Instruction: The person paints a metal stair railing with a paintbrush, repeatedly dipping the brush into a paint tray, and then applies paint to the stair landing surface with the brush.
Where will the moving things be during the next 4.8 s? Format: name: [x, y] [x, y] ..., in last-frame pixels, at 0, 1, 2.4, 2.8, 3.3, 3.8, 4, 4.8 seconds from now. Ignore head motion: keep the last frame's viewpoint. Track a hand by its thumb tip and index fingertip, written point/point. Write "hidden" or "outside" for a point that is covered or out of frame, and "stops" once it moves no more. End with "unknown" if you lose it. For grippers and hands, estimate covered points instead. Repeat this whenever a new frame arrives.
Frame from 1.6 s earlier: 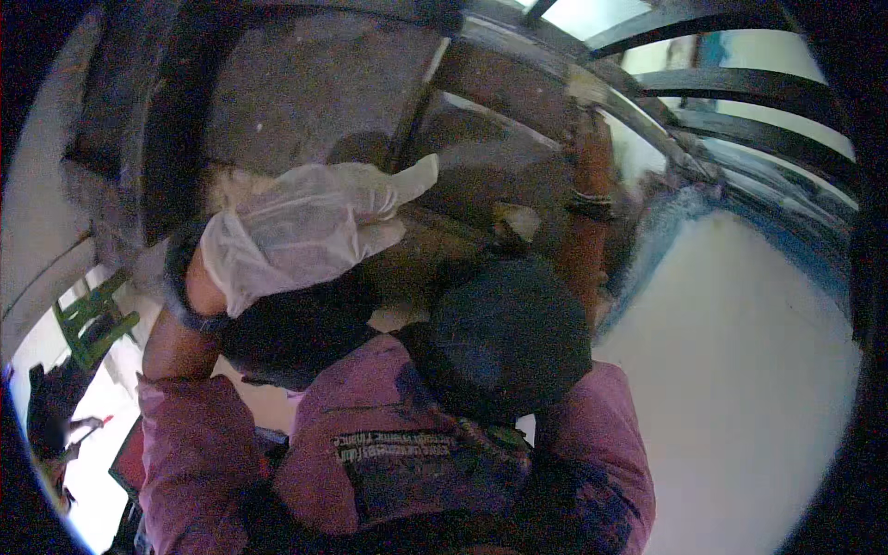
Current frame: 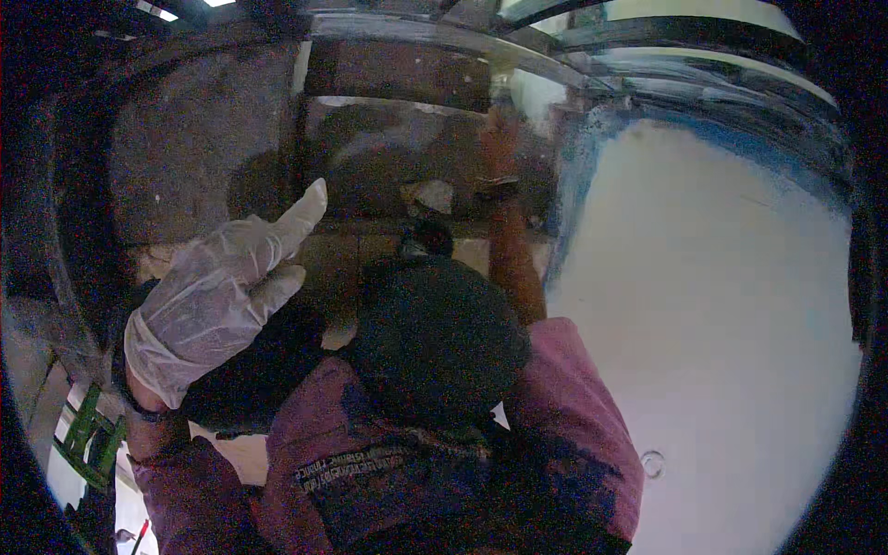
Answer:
paintbrush: [499, 83] [339, 53] [324, 45] outside [182, 56] [181, 17] hidden hidden
right hand: [477, 118]/[496, 100] [355, 89]/[351, 69] [355, 79]/[356, 57] outside [294, 126]/[279, 59] unknown

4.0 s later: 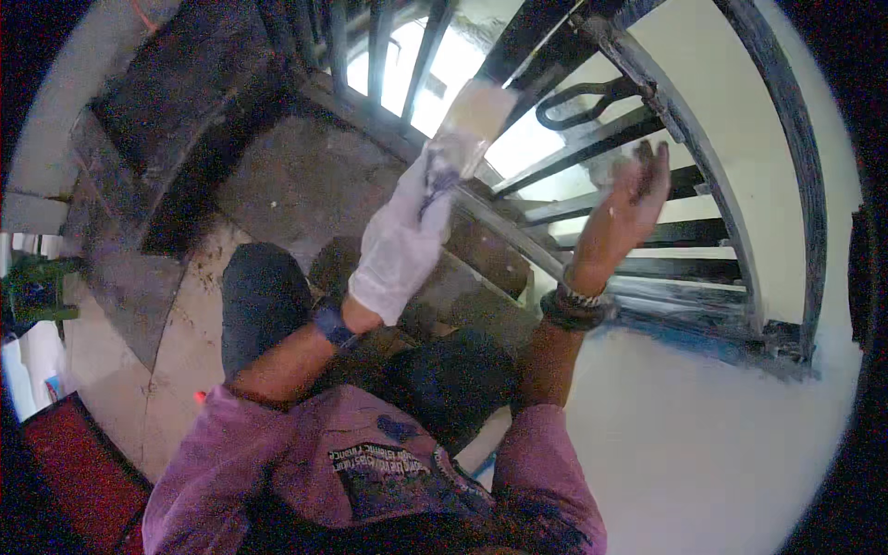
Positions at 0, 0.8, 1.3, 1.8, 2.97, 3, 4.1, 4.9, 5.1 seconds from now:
paintbrush: [458, 142] [479, 95] [467, 151] [476, 147] [570, 100] [565, 82] outside outside [595, 38]
left hand: [446, 191]/[439, 160] [433, 149]/[437, 137] [438, 185]/[442, 144] [446, 184]/[450, 140] [508, 153]/[532, 97] [503, 145]/[523, 90] [525, 65]/[517, 20] [533, 11]/outside [520, 95]/[551, 16]
right hand: [627, 155]/[658, 146] [614, 195]/[628, 169] [609, 192]/[615, 169] [600, 99]/[600, 107] [608, 116]/[582, 132] [608, 116]/[583, 132] [593, 129]/[583, 131] [596, 134]/[581, 134] [601, 149]/[592, 147]

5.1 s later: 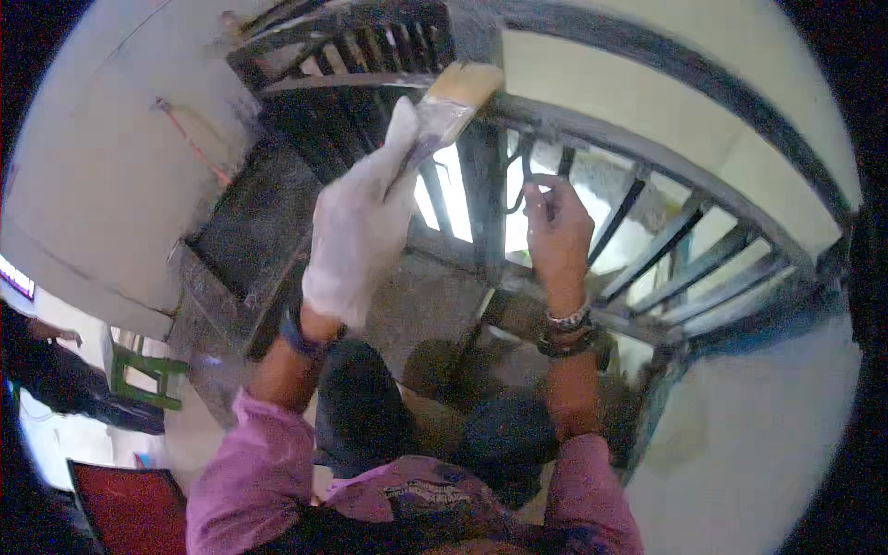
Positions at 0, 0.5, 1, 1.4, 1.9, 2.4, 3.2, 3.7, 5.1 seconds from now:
paintbrush: [444, 115] [620, 338] [566, 546] [615, 444] [327, 310] [136, 125] [193, 164] [231, 196] [261, 205]
left hand: [417, 177]/[410, 121] [538, 367]/[585, 317] [507, 361]/[537, 340] [487, 363]/[489, 351] [158, 389]/[180, 380] [105, 177]/[128, 191] [130, 162]/[133, 165] [164, 119]/[165, 120] unknown
right hand: [530, 185]/[535, 187] [572, 355]/[574, 341] [549, 554]/[567, 546] [608, 463]/[614, 447] [335, 380]/[374, 333] [129, 130]/[146, 117] [187, 168]/[195, 172] [226, 200]/[228, 206] [258, 205]/[258, 209]

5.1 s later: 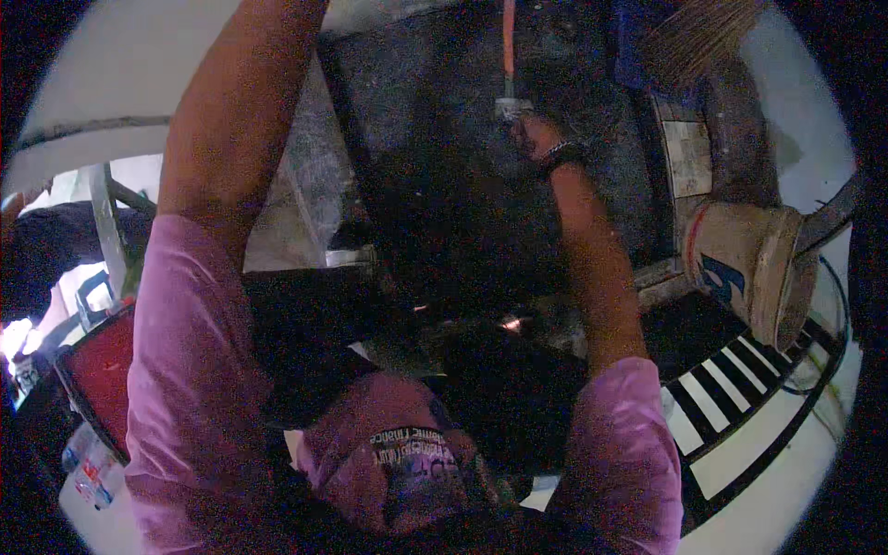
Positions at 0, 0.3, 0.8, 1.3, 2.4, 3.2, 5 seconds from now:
paintbrush: [513, 111] [518, 106] [515, 107] [506, 101] [516, 93] stops
right hand: [509, 103]/[503, 109] [521, 118]/[519, 118] [526, 124]/[533, 113] [525, 122]/[526, 102] [531, 109]/[532, 97] [525, 115]/[527, 110] [529, 102]/[531, 85]

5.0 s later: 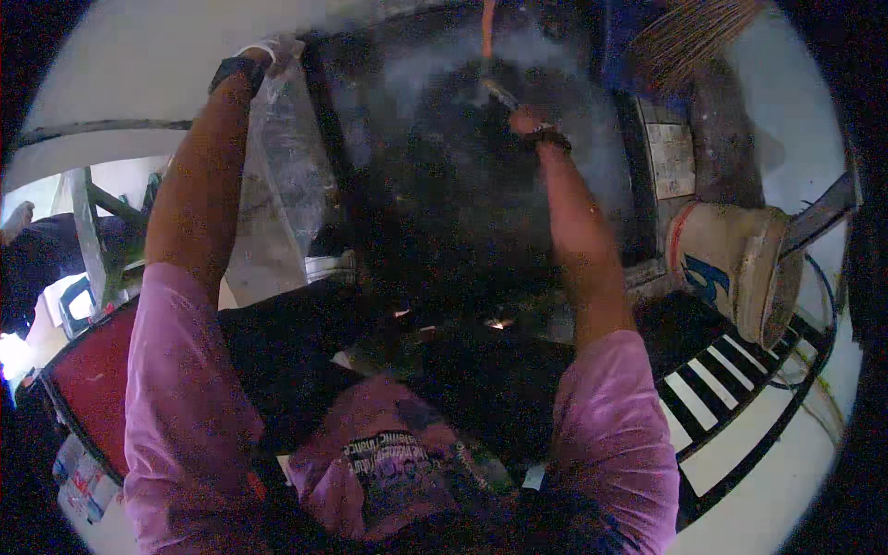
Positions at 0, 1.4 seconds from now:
right hand: [510, 103]/[511, 86] [508, 104]/[517, 107]

